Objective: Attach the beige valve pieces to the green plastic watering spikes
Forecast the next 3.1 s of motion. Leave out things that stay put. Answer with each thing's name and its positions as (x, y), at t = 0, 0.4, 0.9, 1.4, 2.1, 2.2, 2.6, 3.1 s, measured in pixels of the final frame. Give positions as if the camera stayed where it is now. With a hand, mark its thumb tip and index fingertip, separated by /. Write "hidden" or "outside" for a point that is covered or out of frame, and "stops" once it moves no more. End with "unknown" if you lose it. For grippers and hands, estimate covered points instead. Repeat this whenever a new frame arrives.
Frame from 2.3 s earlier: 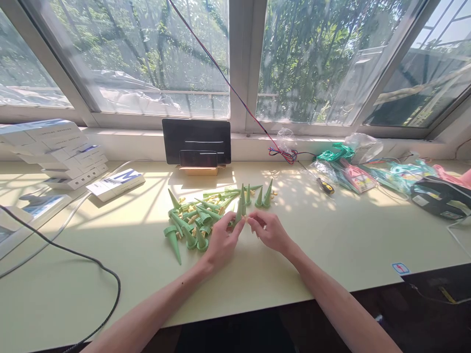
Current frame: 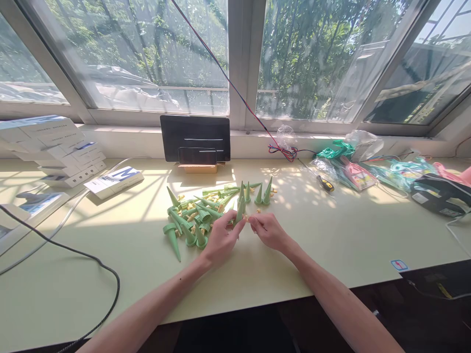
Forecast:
green plastic watering spike: (240, 210) (238, 209) (239, 210) (241, 211) (238, 210) (238, 211) (240, 211) (240, 222)
right hand: (250, 216)/(258, 232) (247, 220)/(249, 226) (250, 219)/(256, 230) (249, 215)/(260, 231) (248, 218)/(251, 229) (248, 218)/(253, 229) (249, 216)/(260, 229) (249, 213)/(259, 229)

